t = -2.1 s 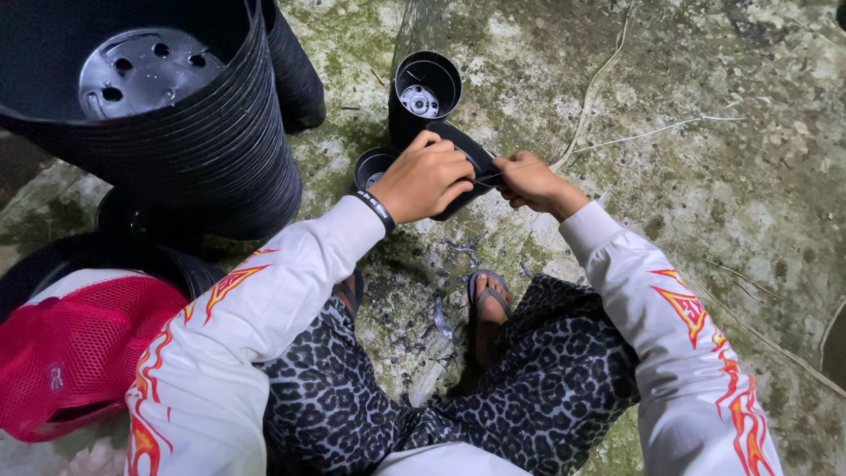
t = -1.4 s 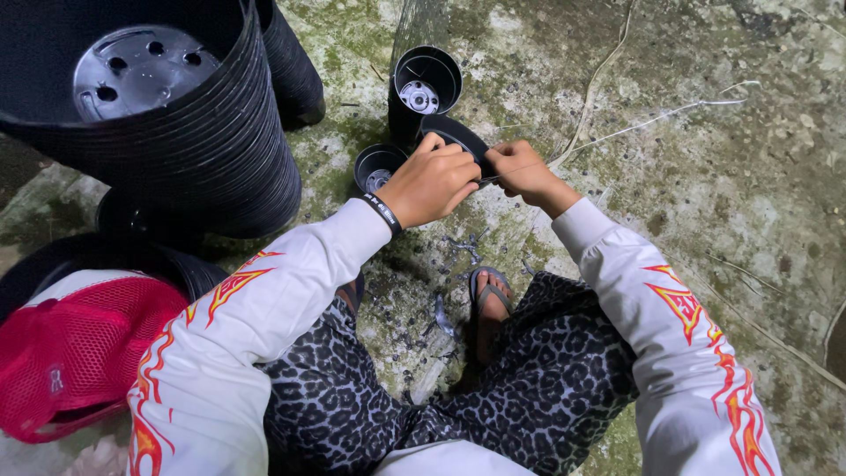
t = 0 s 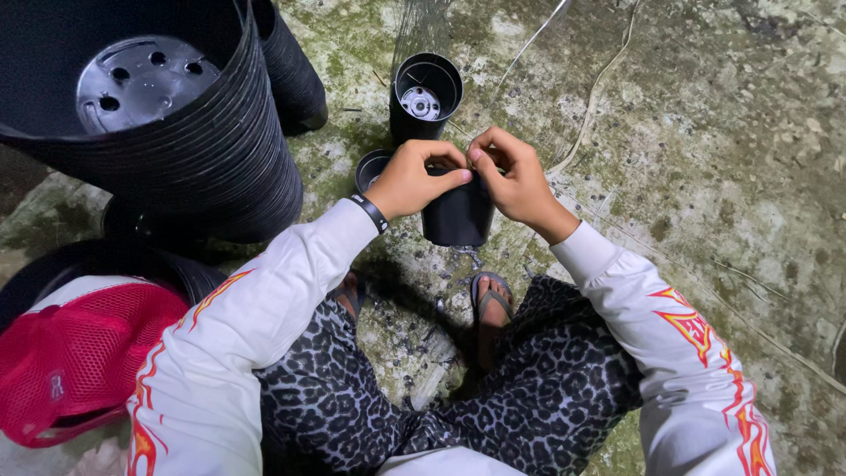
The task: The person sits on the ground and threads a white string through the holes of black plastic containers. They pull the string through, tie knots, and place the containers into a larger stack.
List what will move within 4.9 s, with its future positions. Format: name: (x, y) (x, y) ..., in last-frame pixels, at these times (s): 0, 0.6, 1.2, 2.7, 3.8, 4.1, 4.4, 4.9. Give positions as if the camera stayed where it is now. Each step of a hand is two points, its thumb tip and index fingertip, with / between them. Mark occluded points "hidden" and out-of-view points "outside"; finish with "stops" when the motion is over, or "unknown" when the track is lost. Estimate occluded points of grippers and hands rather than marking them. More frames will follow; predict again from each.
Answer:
small black plastic pot: (457, 206) (461, 209) (458, 193) (465, 186) (466, 180) (476, 165) stops
thin white wire strands: (513, 66) (515, 71) (487, 58) (474, 67) (470, 130) stops
left hand: (466, 178)/(462, 171) (473, 172)/(470, 164) (464, 162)/(461, 157) (467, 151)/(459, 152) (469, 172)/(465, 155) (468, 170)/(466, 159) (467, 170)/(465, 161) (466, 175)/(462, 169)
right hand: (475, 153)/(476, 157) (479, 146)/(479, 154) (476, 165)/(478, 161) (471, 170)/(483, 160) (476, 175)/(486, 167) (476, 175)/(487, 168) (476, 176)/(484, 168) (475, 182)/(483, 172)

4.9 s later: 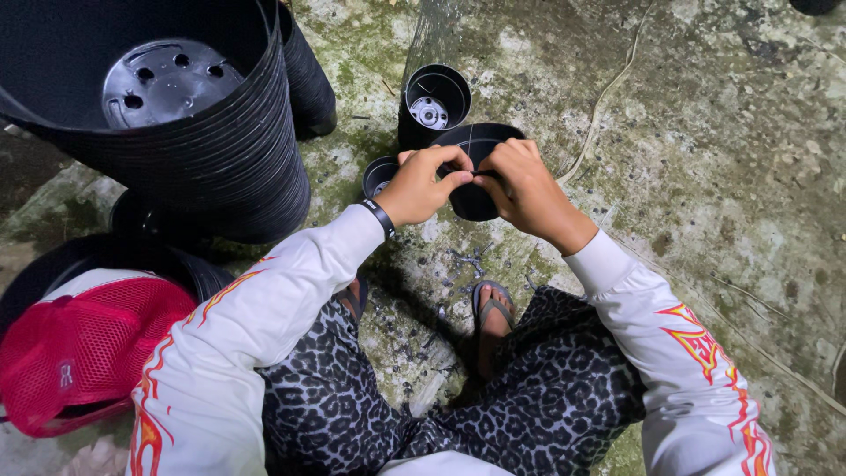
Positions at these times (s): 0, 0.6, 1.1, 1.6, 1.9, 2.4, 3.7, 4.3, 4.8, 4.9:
small black plastic pot: (477, 169) (466, 195) (449, 170) (473, 167) (474, 171) (491, 173) (449, 213) (436, 237) (448, 212) (451, 208)
thin white wire strands: (471, 132) (531, 57) (455, 89) (490, 77) (483, 95) (509, 80) (409, 133) (400, 154) (410, 145) (410, 143)
left hand: (469, 177)/(465, 172) (430, 195)/(432, 166) (456, 203)/(458, 186) (448, 195)/(453, 152) (435, 192)/(441, 172) (461, 204)/(458, 177) (426, 3)/outside outside/(430, 34) outside/(416, 38) outside/(410, 39)
right hand: (478, 185)/(486, 175) (498, 177)/(504, 172) (471, 208)/(472, 166) (482, 204)/(485, 186) (490, 212)/(493, 196) (474, 213)/(479, 200) (466, 253)/(449, 243) (445, 262)/(458, 255) (453, 258)/(445, 239) (453, 257)/(448, 237)

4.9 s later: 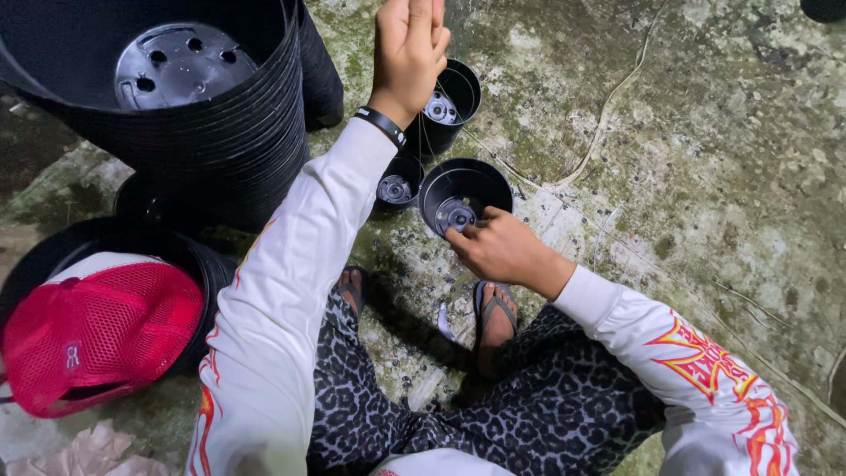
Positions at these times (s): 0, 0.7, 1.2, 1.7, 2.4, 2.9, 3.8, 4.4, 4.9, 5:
small black plastic pot: (464, 200) (447, 218) (444, 223) (473, 177) (470, 81) stops
thin white wire strands: (424, 138) (455, 160) (431, 153) (466, 102) (468, 7) hidden hidden hidden hidden hidden
thin white wire with hook: hidden hidden hidden hidden hidden hidden hidden (593, 198) (578, 180) (572, 175)
left hand: outside/(430, 34) (486, 44)/(490, 82) (446, 10)/(456, 47) (474, 13)/outside (508, 270)/(509, 251) (513, 275)/(514, 252) (472, 323)/(478, 290) (475, 295)/(481, 247) (478, 293)/(484, 243) (496, 278)/(496, 233)
right hand: (459, 254)/(455, 234) (433, 263)/(441, 245) (438, 269)/(435, 251) (472, 219)/(458, 201) (454, 113)/(454, 92) (436, 96)/(446, 96) (534, 244)/(558, 232) (560, 188)/(578, 173) (561, 158)/(568, 164) (562, 152)/(573, 155)

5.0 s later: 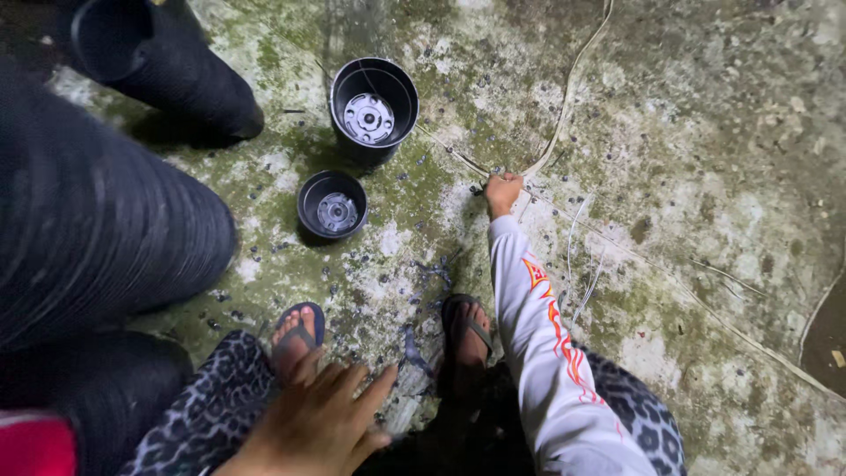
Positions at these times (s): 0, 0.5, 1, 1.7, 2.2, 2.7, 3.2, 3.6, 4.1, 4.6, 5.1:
thin white wire with hook: (513, 189) (539, 114) (398, 320) (335, 335) (269, 301) (319, 328) (312, 338) (297, 330) (297, 336) (273, 327) (246, 343)
left hand: (386, 439)/(387, 366) (375, 390)/(383, 342) (390, 346)/(394, 323) (335, 324)/(341, 304) (295, 303)/(291, 272) (326, 361)/(333, 336) (319, 384)/(329, 360) (318, 369)/(322, 353) (316, 374)/(320, 358) (285, 346)/(285, 329) (260, 327)/(270, 290)
right hand: (499, 163)/(511, 165) (544, 110)/(546, 112) (396, 315)/(421, 313) (347, 364)/(349, 343) (311, 321)/(320, 310) (340, 359)/(341, 350) (347, 370)/(348, 368) (343, 364)/(339, 360) (347, 359)/(349, 359) (334, 363)/(340, 353) (336, 366)/(341, 363)

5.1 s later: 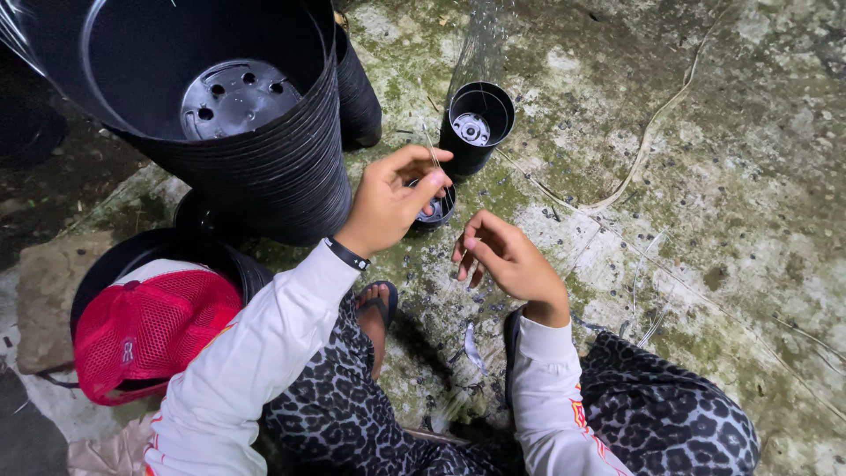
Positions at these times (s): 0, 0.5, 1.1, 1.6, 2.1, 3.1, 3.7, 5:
thin white wire with hook: (438, 175) (436, 181) (446, 175) (474, 180) (472, 178) (454, 174) (455, 176) (467, 202)
left hand: (438, 180)/(447, 160) (432, 190)/(467, 182) (448, 199)/(461, 193) (466, 211)/(475, 204) (458, 203)/(474, 191) (449, 188)/(450, 189) (450, 192)/(451, 193) (466, 212)/(456, 210)
right hand: (465, 240)/(466, 244) (492, 236)/(489, 245) (488, 239)/(486, 245) (464, 229)/(464, 224) (467, 222)/(467, 225) (467, 234)/(470, 237) (459, 240)/(466, 244) (478, 232)/(476, 235)

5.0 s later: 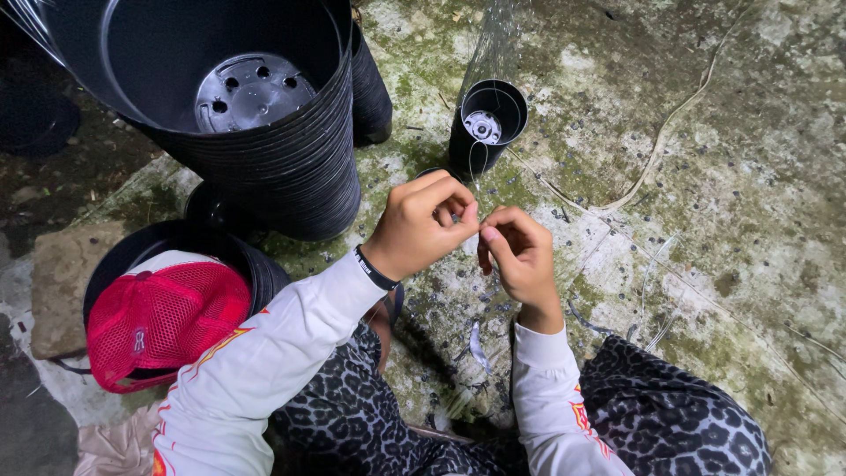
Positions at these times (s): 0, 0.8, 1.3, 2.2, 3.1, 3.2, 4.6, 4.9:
thin white wire with hook: (476, 198) (486, 212) (487, 207) (477, 200) (480, 203) (481, 201) (462, 197) (462, 198)
left hand: (475, 209)/(465, 206) (485, 223)/(481, 213) (479, 220)/(480, 205) (475, 197)/(476, 194) (474, 202)/(478, 190) (472, 198)/(477, 187) (463, 184)/(463, 179) (466, 186)/(464, 183)
right hand: (487, 230)/(484, 232) (488, 224)/(483, 232) (487, 228)/(481, 235) (469, 217)/(468, 216) (472, 220)/(465, 219) (472, 217)/(468, 213) (463, 218)/(457, 215) (461, 218)/(456, 215)

